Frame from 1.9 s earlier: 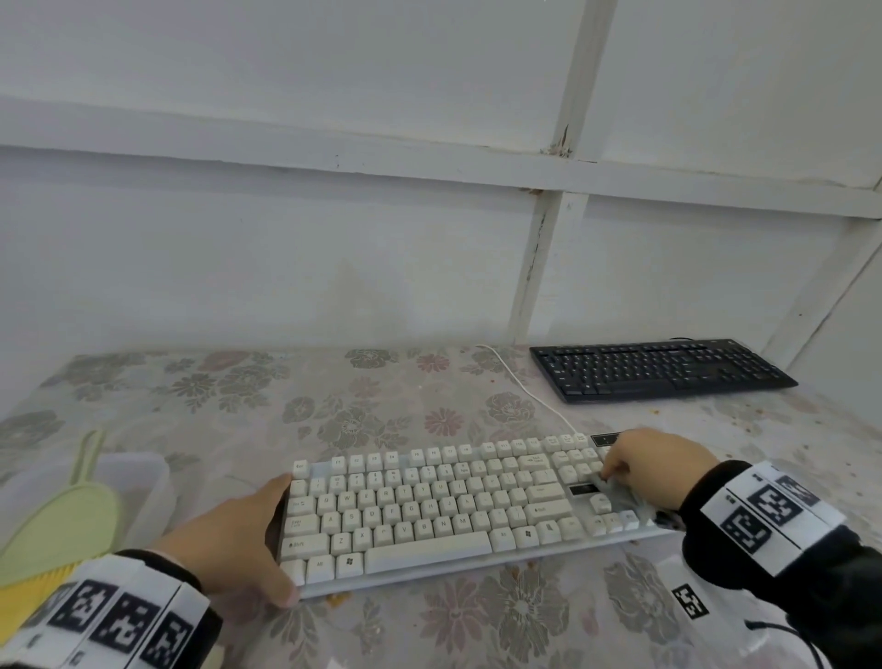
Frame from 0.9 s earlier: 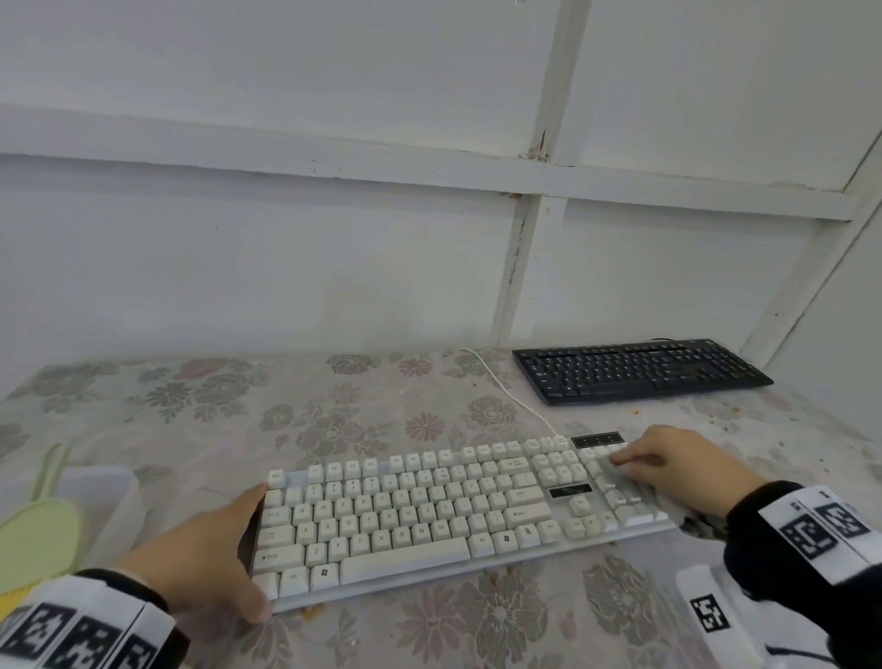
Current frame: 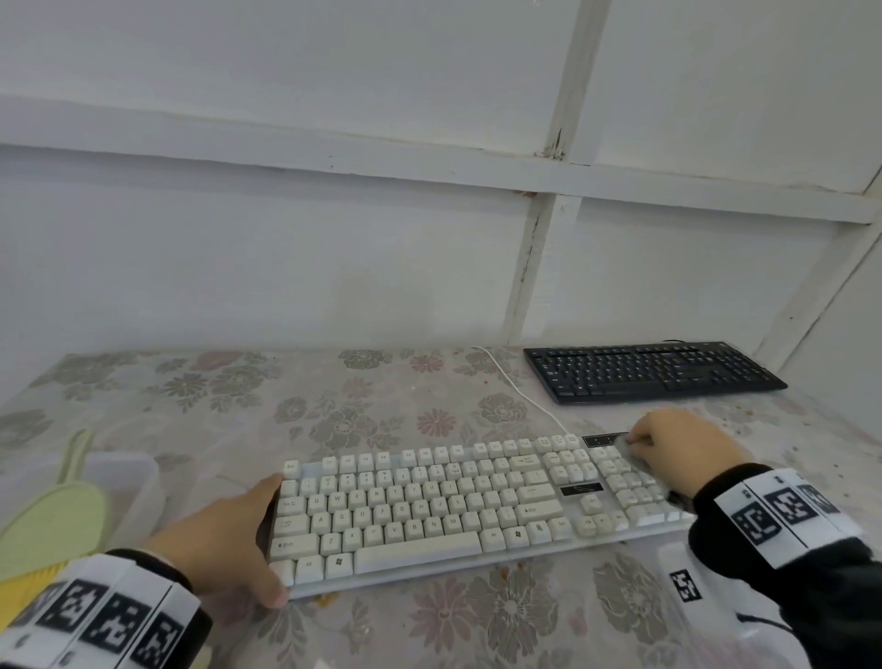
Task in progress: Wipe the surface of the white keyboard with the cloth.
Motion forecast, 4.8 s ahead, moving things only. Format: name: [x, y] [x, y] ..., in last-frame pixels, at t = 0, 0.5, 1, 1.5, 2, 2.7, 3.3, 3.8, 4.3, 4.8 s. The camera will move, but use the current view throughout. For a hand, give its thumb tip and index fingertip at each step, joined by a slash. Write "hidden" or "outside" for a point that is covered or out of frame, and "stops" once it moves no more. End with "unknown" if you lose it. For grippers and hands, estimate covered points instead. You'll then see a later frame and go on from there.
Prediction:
grey cloth: [642, 463] [289, 552] [406, 540] [281, 558] [438, 537] [365, 547] [494, 520] [549, 522] [585, 519] [611, 494]
left hand: [291, 604]/[296, 474] [283, 601]/[305, 492] [287, 600]/[302, 482] [283, 602]/[304, 500] [286, 604]/[304, 486] [288, 603]/[304, 480] [287, 605]/[304, 481] [289, 603]/[303, 473] [287, 604]/[297, 473] [290, 599]/[304, 472]
right hand: [617, 438]/[618, 452] [289, 524]/[272, 529] [393, 519]/[392, 527] [287, 537]/[271, 531] [427, 513]/[436, 526] [349, 528]/[371, 535] [495, 489]/[482, 519] [541, 496]/[542, 516] [577, 496]/[568, 509] [600, 469]/[616, 492]

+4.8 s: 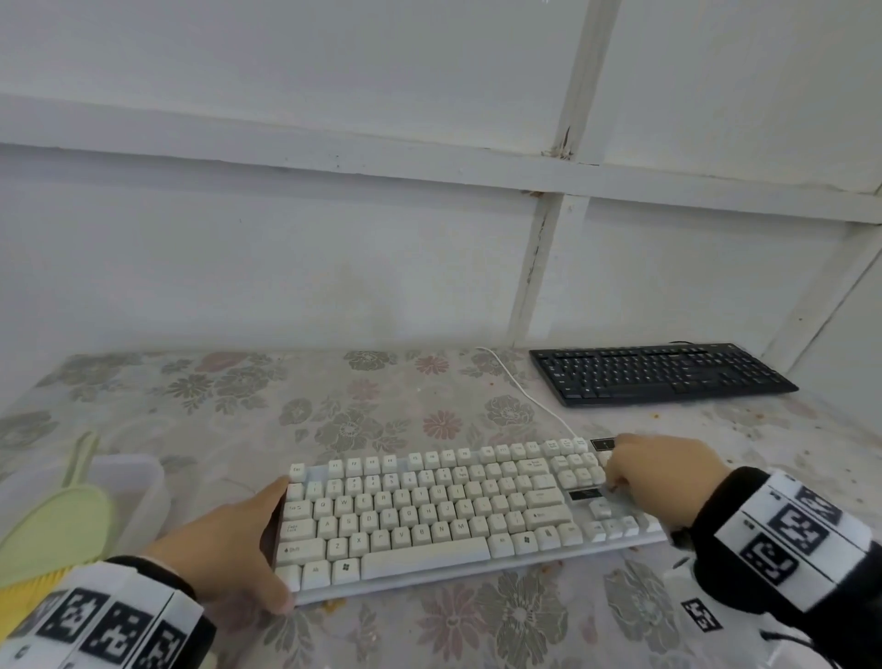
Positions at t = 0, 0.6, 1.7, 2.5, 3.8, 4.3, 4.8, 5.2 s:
white keyboard: [482, 512] [485, 511] [485, 514] [482, 514] [484, 509] [499, 502] stops
grey cloth: [622, 499] hidden hidden [687, 512] [585, 510] [306, 567] [328, 558] [458, 551]
left hand: [297, 605]/[310, 475] [297, 609]/[309, 476] [299, 609]/[305, 475] [295, 613]/[306, 475] [298, 609]/[304, 476] [289, 618]/[314, 490] [301, 588]/[304, 456] [304, 589]/[302, 460]
right hand: [610, 473]/[627, 497] [623, 482]/[629, 499] [618, 494]/[619, 506] [685, 488]/[674, 502] [561, 478]/[546, 482] [302, 552]/[297, 552] [334, 550]/[326, 559] [430, 531]/[447, 551]

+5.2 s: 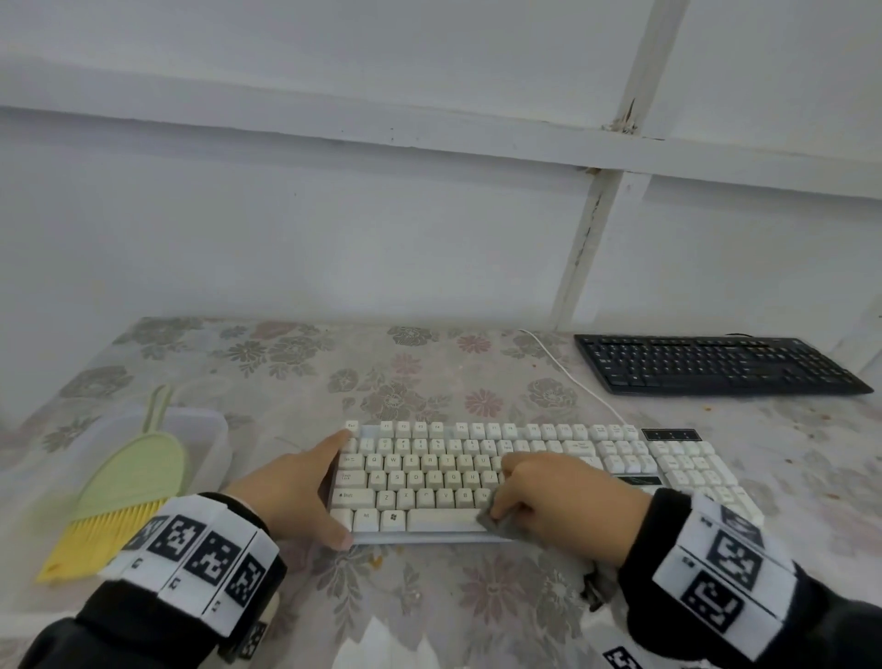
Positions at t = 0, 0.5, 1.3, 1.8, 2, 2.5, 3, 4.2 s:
white keyboard: [547, 479] [546, 477] [542, 483] [537, 483] [535, 483] [532, 483] stops
grey cloth: [502, 523] [359, 524] [539, 522] [614, 520] [573, 531] [600, 529] [638, 530] [649, 533]
right hand: [475, 501]/[490, 522] [369, 521]/[339, 520] [538, 525]/[518, 530] [588, 502]/[568, 506] [548, 517]/[527, 498] [596, 528]/[581, 529] [627, 523]/[619, 527] [626, 519]/[625, 534]

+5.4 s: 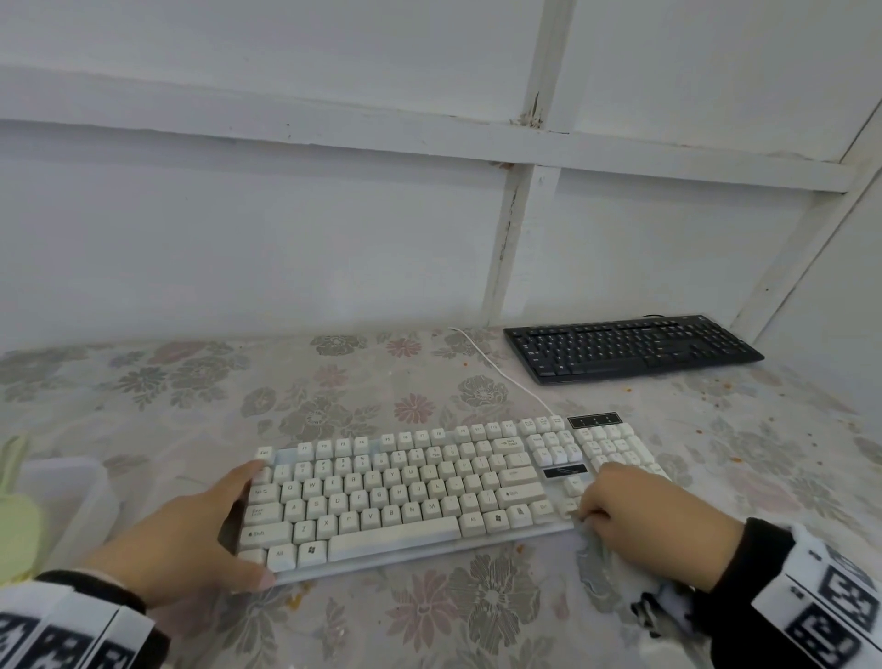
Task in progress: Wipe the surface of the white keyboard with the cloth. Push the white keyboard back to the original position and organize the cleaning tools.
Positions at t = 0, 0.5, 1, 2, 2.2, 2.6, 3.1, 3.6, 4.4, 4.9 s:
white keyboard: [456, 490] [457, 489] [454, 490] [452, 491] [452, 492] [451, 490] [452, 491] [451, 490] [455, 488] [480, 480]
grey cloth: [599, 542] [633, 541] [642, 540] [647, 534] [668, 525] [689, 495] [673, 527] [698, 513] [672, 523] [394, 535]
left hand: [276, 587]/[275, 455] [281, 583]/[272, 456] [271, 586]/[274, 455] [269, 596]/[272, 456] [268, 596]/[275, 457] [267, 596]/[279, 458] [268, 598]/[274, 456] [274, 601]/[274, 458] [299, 573]/[291, 449] outside/[46, 462]
right hand: [588, 510]/[593, 533] [608, 506]/[608, 527] [614, 503]/[615, 527] [600, 500]/[583, 485] [635, 498]/[614, 486] [665, 459]/[644, 457] [645, 501]/[622, 493] [673, 491]/[666, 490] [622, 508]/[612, 470] [334, 476]/[299, 495]

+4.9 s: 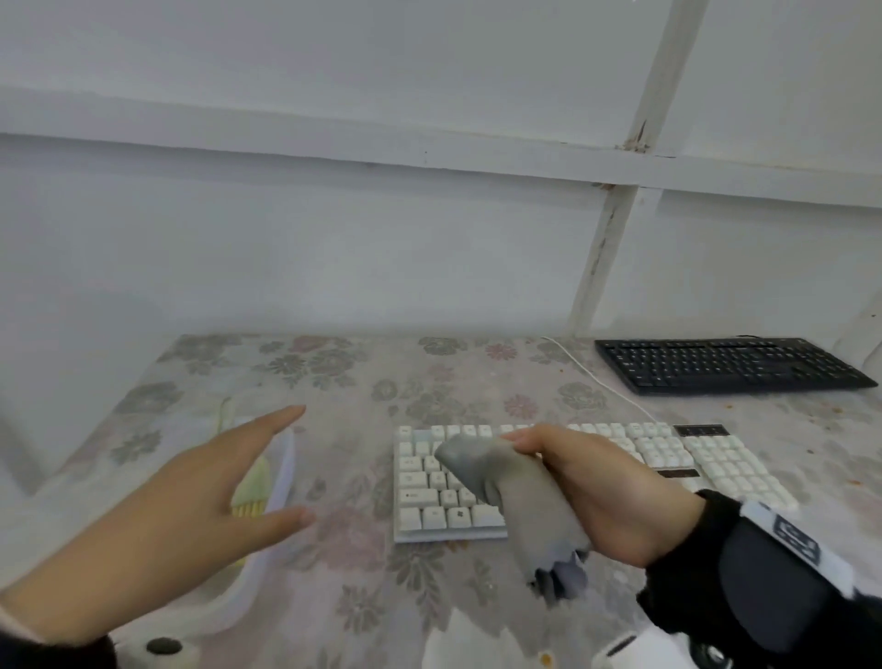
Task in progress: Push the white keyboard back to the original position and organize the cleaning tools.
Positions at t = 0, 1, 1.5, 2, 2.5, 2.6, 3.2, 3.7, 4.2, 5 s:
grey cloth: [526, 510] [291, 460] [318, 459] [305, 475] [249, 558] [248, 585] [248, 585] [248, 585] hidden hidden
green hand brush with yellow bristles and dustpan: [251, 483] [251, 483] [219, 502] [193, 501] [166, 502] [173, 504] [200, 517] [222, 495] stops
left hand: [297, 545]/[316, 407] [127, 521]/[191, 412] [225, 445]/[256, 427] [200, 445]/[219, 441] [153, 482]/[207, 435] [161, 486]/[211, 433] [191, 522]/[248, 450] [263, 474]/[282, 387] [484, 470]/[440, 380] [471, 523]/[413, 436]
right hand: [501, 445]/[469, 460] [266, 436]/[244, 416] [295, 434]/[275, 415] [265, 444]/[257, 431] [218, 496]/[224, 489] [238, 478]/[254, 456] [260, 481]/[295, 469] [387, 459]/[402, 426] [657, 453]/[667, 421] [746, 522]/[737, 469]

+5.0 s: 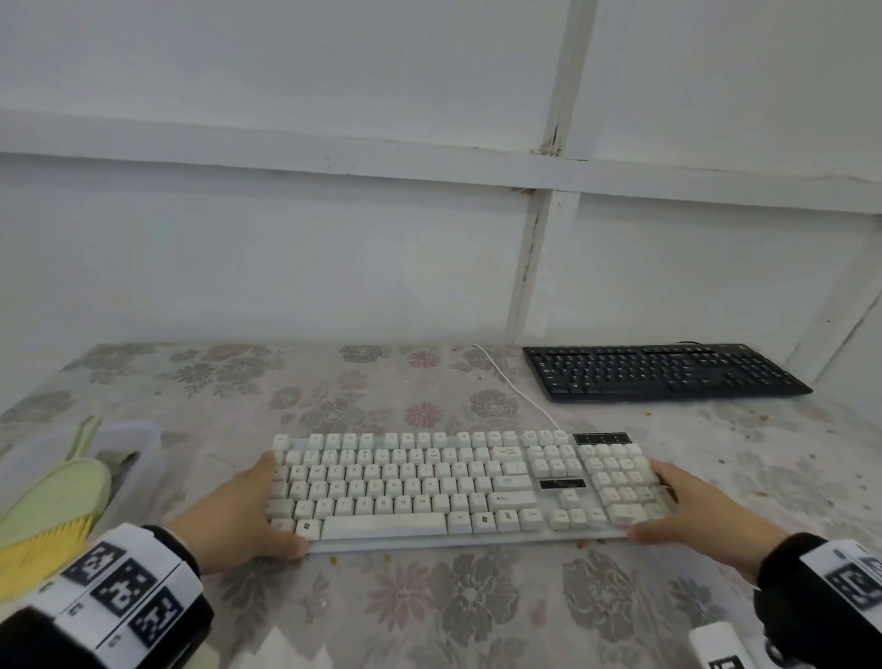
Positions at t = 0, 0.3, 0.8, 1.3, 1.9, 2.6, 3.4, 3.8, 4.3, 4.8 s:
white keyboard: [466, 486] [465, 486] [417, 458] [393, 421] [386, 386] [387, 368] stops
green hand brush with yellow bristles and dustpan: [52, 512] [52, 512] [52, 512] [52, 512] [52, 512] [52, 512] [52, 512] [52, 512] [52, 512] [54, 487]
left hand: [320, 536]/[283, 444] [315, 540]/[284, 453] [251, 516]/[239, 458] [238, 471]/[225, 428] [255, 422]/[237, 374] [269, 399]/[246, 360] [334, 417]/[320, 382] [222, 503]/[239, 422] unknown
right hand: [625, 535]/[621, 479] [625, 529]/[626, 482] [559, 488]/[560, 447] [523, 447]/[530, 416] [499, 407]/[513, 389] [494, 386]/[510, 371] [431, 425]/[453, 389] [253, 490]/[298, 425] outside/[91, 456] outside/[59, 459]

